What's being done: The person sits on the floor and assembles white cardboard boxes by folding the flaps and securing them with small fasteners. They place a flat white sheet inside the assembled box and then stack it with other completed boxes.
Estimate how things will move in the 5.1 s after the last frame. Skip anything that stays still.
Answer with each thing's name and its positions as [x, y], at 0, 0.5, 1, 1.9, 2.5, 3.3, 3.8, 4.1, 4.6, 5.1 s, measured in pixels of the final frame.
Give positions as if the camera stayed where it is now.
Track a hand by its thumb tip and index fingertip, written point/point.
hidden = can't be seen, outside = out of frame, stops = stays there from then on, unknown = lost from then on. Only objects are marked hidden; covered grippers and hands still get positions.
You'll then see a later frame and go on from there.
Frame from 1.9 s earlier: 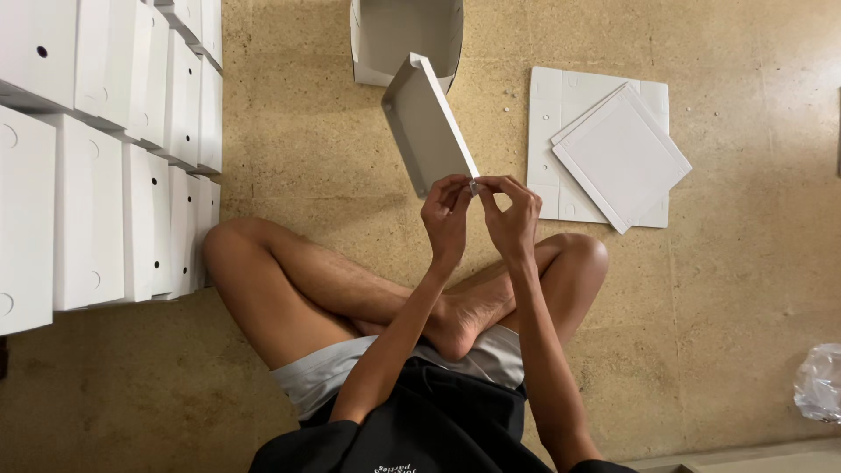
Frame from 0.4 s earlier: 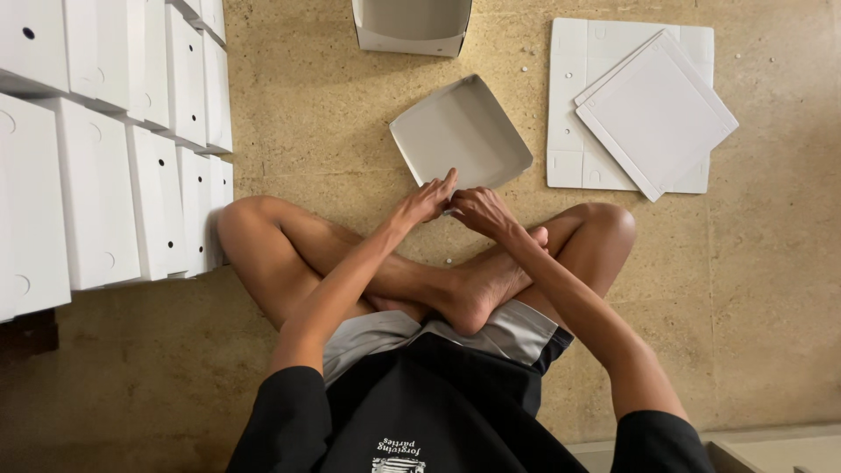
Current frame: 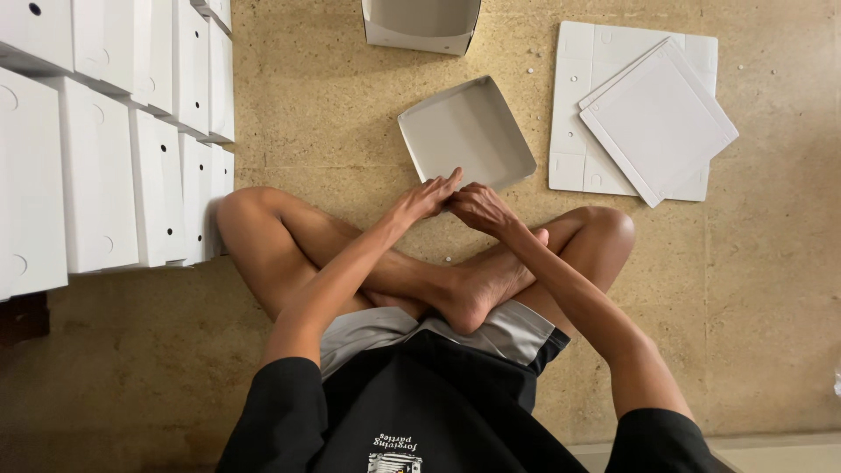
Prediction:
white cardboard box lid: [467, 137] [470, 144] [476, 147] [478, 149] [433, 136] [445, 129] [442, 123] [429, 122] [428, 112] [428, 112]
left hand: [437, 198]/[459, 174] [444, 214]/[437, 205] [437, 206]/[434, 203] [434, 200]/[430, 201] [414, 204]/[422, 192] [439, 200]/[432, 198] [436, 200]/[418, 193] [440, 196]/[416, 193] [438, 187]/[413, 191] [440, 189]/[413, 192]
right hand: [451, 207]/[454, 208] [446, 209]/[450, 206] [446, 204]/[450, 205] [437, 201]/[443, 203] [473, 205]/[464, 188] [443, 200]/[447, 200] [444, 195]/[445, 195] [444, 194]/[443, 192] [446, 186]/[439, 184] [444, 187]/[435, 180]

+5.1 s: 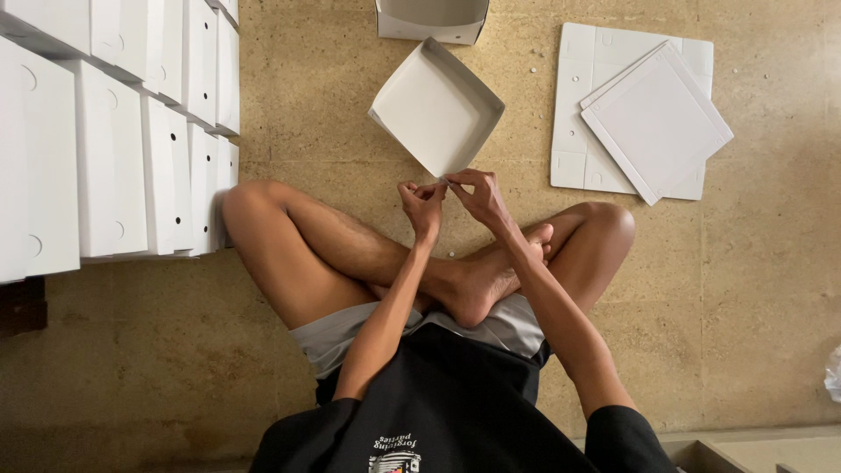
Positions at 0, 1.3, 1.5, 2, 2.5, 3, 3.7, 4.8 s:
white cardboard box lid: [436, 108] [437, 112] [437, 112] [437, 113] [437, 114] [435, 128] [433, 134] [445, 103]
left hand: [445, 185]/[418, 187] [453, 191]/[449, 180] [451, 189]/[449, 184] [454, 181]/[451, 183] [451, 186]/[451, 185] [415, 149]/[397, 119] [377, 145]/[383, 123] [384, 102]/[383, 76]
right hand: [450, 183]/[441, 176] [449, 183]/[456, 184] [455, 179]/[456, 181] [456, 179]/[456, 178] [457, 181]/[457, 180] [464, 188]/[477, 141] [472, 169]/[478, 139] [496, 143]/[503, 111]

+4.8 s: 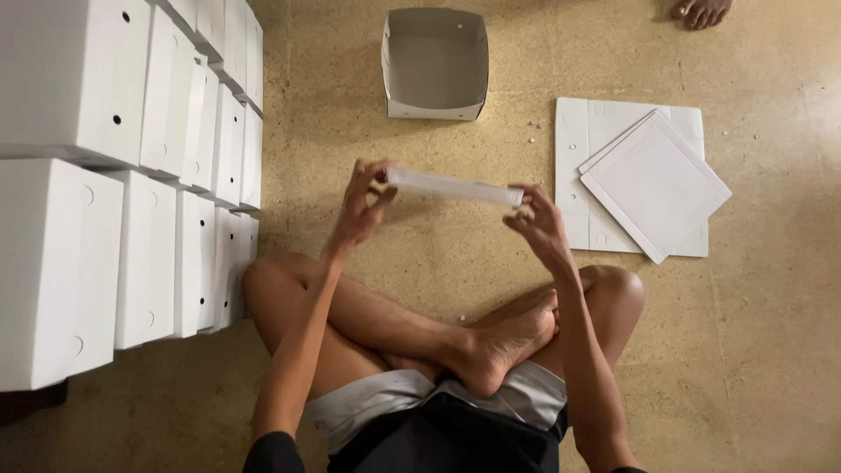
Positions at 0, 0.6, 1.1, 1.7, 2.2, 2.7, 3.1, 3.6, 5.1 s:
white cardboard box lid: [453, 188] [438, 114] [439, 186] [432, 174] [432, 175] [432, 182] [434, 189] [436, 193] [440, 185]
white cardboard box base: [435, 64] [436, 37] [430, 113] [432, 180] [432, 182] [432, 187] [435, 195] [436, 199] hidden
left hand: [398, 188]/[396, 165] [395, 71]/[393, 80] [395, 146]/[386, 150] [385, 135]/[377, 144] [384, 135]/[376, 145] [385, 141]/[382, 129] [387, 144]/[385, 138] [390, 148]/[388, 144] [385, 143]/[382, 142]
right hand: [503, 219]/[508, 191] [487, 83]/[492, 70] [488, 156]/[489, 150] [470, 137]/[483, 134] [470, 138]/[480, 133] [475, 142]/[481, 139] [474, 152]/[481, 144] [470, 179]/[487, 167] [482, 199]/[495, 178]

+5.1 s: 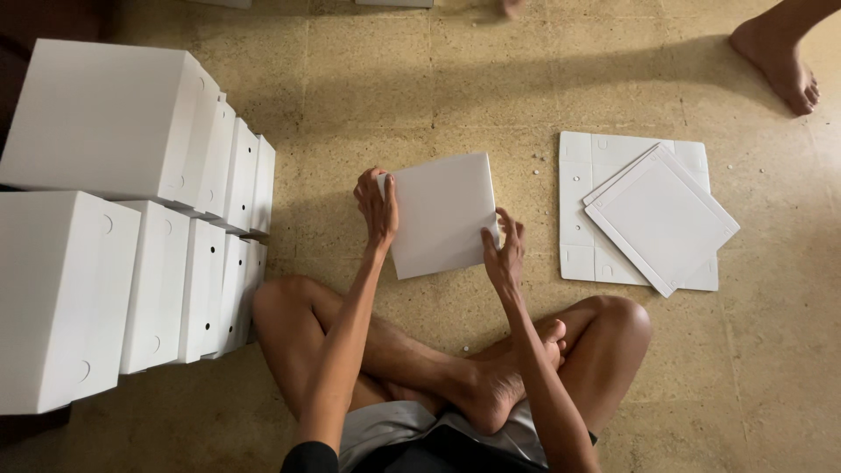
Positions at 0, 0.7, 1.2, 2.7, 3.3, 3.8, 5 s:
white cardboard box lid: [442, 215] [445, 218] [442, 218] [441, 246] [438, 251] stops
white cardboard box base: hidden [445, 226] [442, 226] [441, 254] [438, 258] stops
left hand: [389, 175]/[386, 173] [398, 176]/[393, 174] [395, 177]/[392, 175] [426, 203]/[404, 200] [427, 206]/[402, 202] [420, 198]/[404, 203] [430, 210]/[408, 210]
right hand: [484, 230]/[497, 210] [493, 223]/[498, 216] [491, 215]/[493, 214] [467, 189]/[478, 194] [464, 193]/[479, 204] [466, 191]/[476, 203] [471, 190]/[478, 206]

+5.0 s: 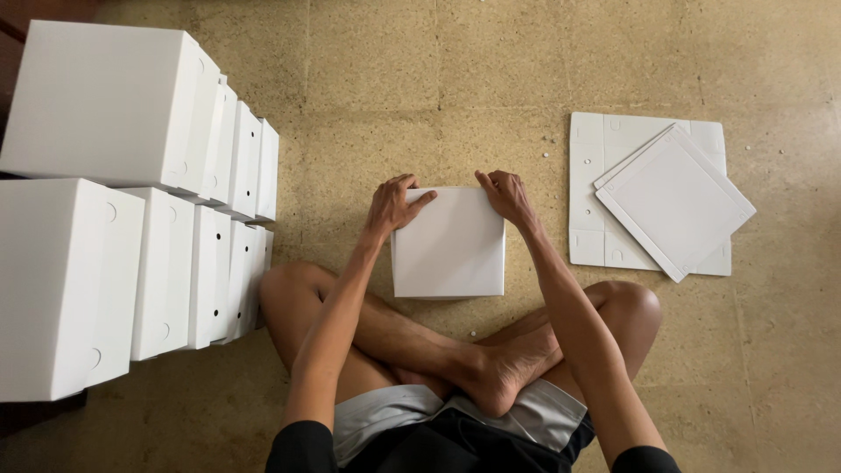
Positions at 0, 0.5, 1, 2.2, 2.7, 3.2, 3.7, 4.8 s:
white cardboard box lid: [448, 242] [449, 243] [452, 245] [451, 238] [450, 241] [445, 246] [353, 77] outside
white cardboard box base: [448, 250] [449, 251] [452, 253] [451, 247] [451, 250] [448, 255] [356, 146] [40, 185]
left hand: [436, 195]/[414, 195] [435, 198]/[412, 196] [438, 200]/[414, 198] [417, 212]/[385, 185] [417, 233]/[390, 209] [404, 237]/[384, 211] [354, 230]/[346, 223] [388, 241]/[368, 220]
right hand: [479, 175]/[485, 191] [482, 172]/[495, 194] [484, 174]/[497, 196] [495, 205]/[512, 184] [481, 228]/[501, 208] [472, 240]/[501, 215] [408, 105]/[426, 91] [6, 87]/[141, 54]

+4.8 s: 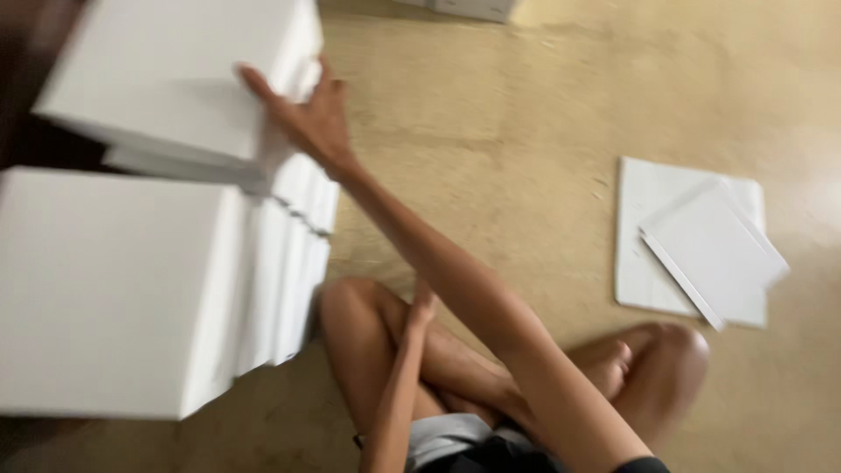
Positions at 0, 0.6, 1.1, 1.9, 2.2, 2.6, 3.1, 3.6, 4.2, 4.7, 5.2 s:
white cardboard box lid: [177, 68] [319, 91] stops
white cardboard box base: [197, 155] hidden hidden hidden hidden hidden [293, 106] stops
flat white cardboard lid sheet: [715, 254] [715, 254] [772, 271] [758, 282] [771, 274] outside [547, 254] [531, 255] [536, 256] stops
left hand: [459, 267]/[440, 242] [490, 270]/[463, 246] [593, 300]/[585, 272] [566, 318]/[561, 286] [565, 316]/[562, 285] [579, 302]/[557, 276] [478, 247]/[476, 244] [465, 255]/[462, 236] [474, 254]/[482, 233] [492, 256]/[484, 228] [495, 248]/[485, 225]
right hand: [245, 73]/[322, 59] [661, 261]/[693, 248] [690, 303]/[712, 286] [692, 321]/[695, 304] [727, 315]/[725, 319] outside [581, 276]/[575, 278] [556, 279]/[573, 260] [556, 282]/[568, 257] [555, 286]/[567, 257] [559, 268]/[567, 256]

